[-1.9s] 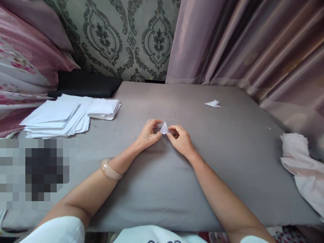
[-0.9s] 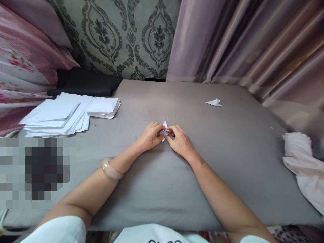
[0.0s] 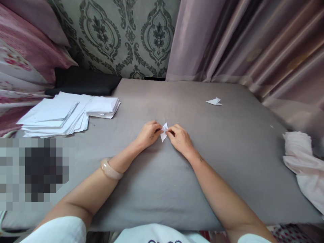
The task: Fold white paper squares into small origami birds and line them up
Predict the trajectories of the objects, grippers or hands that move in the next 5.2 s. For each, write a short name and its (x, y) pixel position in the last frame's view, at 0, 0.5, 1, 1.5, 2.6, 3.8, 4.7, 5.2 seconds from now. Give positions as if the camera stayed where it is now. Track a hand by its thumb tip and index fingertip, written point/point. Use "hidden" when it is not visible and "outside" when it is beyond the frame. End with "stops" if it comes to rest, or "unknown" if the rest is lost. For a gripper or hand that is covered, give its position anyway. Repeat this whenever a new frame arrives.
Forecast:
left hand: (162, 130)/(161, 133) (163, 132)/(163, 135) (164, 133)/(162, 135) (163, 136)/(165, 132) (164, 132)/(165, 133) (165, 131)/(167, 133) stops
right hand: (167, 132)/(166, 134) (168, 133)/(167, 134) (170, 133)/(167, 135) (173, 137)/(167, 131) (173, 135)/(170, 133) (169, 130)/(168, 133) (169, 130)/(170, 134) (170, 131)/(173, 134)

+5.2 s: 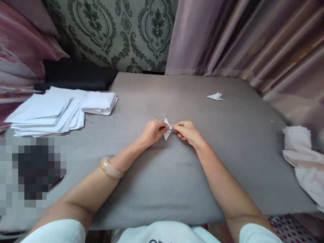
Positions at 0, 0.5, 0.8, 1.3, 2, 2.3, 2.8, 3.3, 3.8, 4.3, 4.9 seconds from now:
white origami bird: (168, 130) (161, 123) (161, 122) (168, 122) (168, 128) (169, 129) (167, 130) (167, 130) (168, 131) (169, 131) (168, 126)
left hand: (168, 129)/(169, 130) (159, 124)/(160, 119) (150, 119)/(156, 115) (160, 126)/(161, 126) (168, 129)/(168, 122) (168, 127)/(169, 127) (166, 127)/(169, 127) (167, 127)/(170, 127) (169, 126)/(171, 127) (169, 126)/(171, 128) (167, 128)/(170, 119)
right hand: (172, 127)/(174, 130) (174, 122)/(175, 127) (175, 123)/(175, 127) (178, 123)/(176, 126) (172, 128)/(169, 128) (174, 128)/(170, 126) (171, 126)/(169, 127) (171, 125)/(169, 127) (170, 125)/(172, 128) (171, 126)/(173, 129) (172, 130)/(170, 126)

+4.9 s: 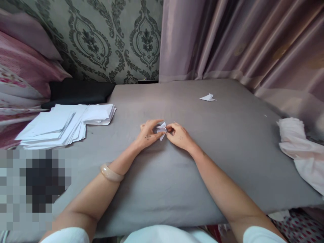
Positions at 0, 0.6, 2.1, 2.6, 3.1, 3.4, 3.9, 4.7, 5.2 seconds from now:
white origami bird: (162, 130) (162, 131) (186, 98) (190, 95) stops
left hand: (163, 132)/(164, 123) (156, 127)/(159, 127) (157, 126)/(153, 119) (159, 126)/(154, 120) (159, 125)/(155, 120) (154, 124)/(153, 122) (153, 134)/(153, 131) (150, 145)/(151, 140) (127, 120)/(127, 114)
right hand: (168, 134)/(166, 130) (166, 132)/(166, 133) (191, 101)/(190, 100) (185, 98)/(190, 97) (192, 100)/(192, 99) (190, 111)/(188, 111) (182, 155)/(179, 145) (183, 154)/(181, 145) (168, 134)/(169, 135)

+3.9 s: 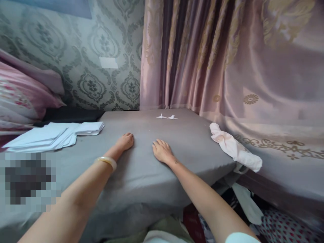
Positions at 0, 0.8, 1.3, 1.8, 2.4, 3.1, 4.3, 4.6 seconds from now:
white paper square: hidden hidden hidden (96, 125) (94, 121) (140, 135) (138, 133) (141, 135)
left hand: (133, 138)/(134, 139) (131, 144)/(132, 143) (114, 130)/(114, 127) (101, 128)/(94, 124) (90, 123)/(90, 122) (140, 131)/(140, 134) (133, 133)/(134, 135) (135, 134)/(136, 135)
right hand: (154, 146)/(153, 143) (154, 146)/(154, 143) (145, 137)/(146, 139) (144, 137)/(144, 139) (144, 137)/(144, 139) (151, 125)/(147, 133) (152, 132)/(149, 128) (148, 137)/(142, 135)

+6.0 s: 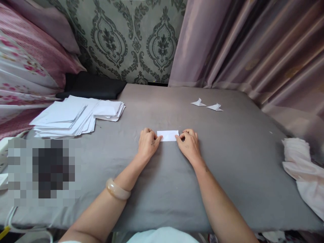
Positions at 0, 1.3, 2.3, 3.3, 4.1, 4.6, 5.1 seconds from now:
left hand: (160, 136)/(157, 140) (167, 145)/(171, 145) (170, 141)/(170, 134) (165, 137)/(164, 131) (167, 141)/(167, 143) stops
right hand: (177, 136)/(179, 140) (179, 136)/(180, 137) (179, 135)/(180, 135) (174, 139)/(174, 134) (176, 144)/(174, 144) (174, 140)/(176, 145) (173, 140)/(177, 145)

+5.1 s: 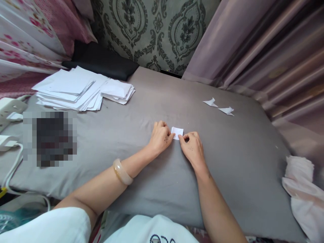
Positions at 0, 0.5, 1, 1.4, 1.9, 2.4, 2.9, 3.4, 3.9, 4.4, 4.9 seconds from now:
left hand: (174, 134)/(170, 137) (176, 138)/(176, 140) (171, 140)/(171, 140) (174, 136)/(171, 137) (171, 136)/(174, 135) (176, 143)/(177, 137) (180, 131)/(177, 132) (179, 131)/(177, 130) (174, 137)/(173, 138) (175, 133)/(173, 135) (174, 134)/(171, 135)
right hand: (180, 136)/(182, 141) (181, 136)/(182, 134) (180, 137)/(178, 131) (180, 136)/(183, 125) (185, 139)/(183, 135) (187, 144)/(181, 138) (185, 135)/(183, 132) (185, 135)/(184, 131) (182, 140)/(180, 141) (182, 136)/(182, 140) (182, 136)/(183, 140)

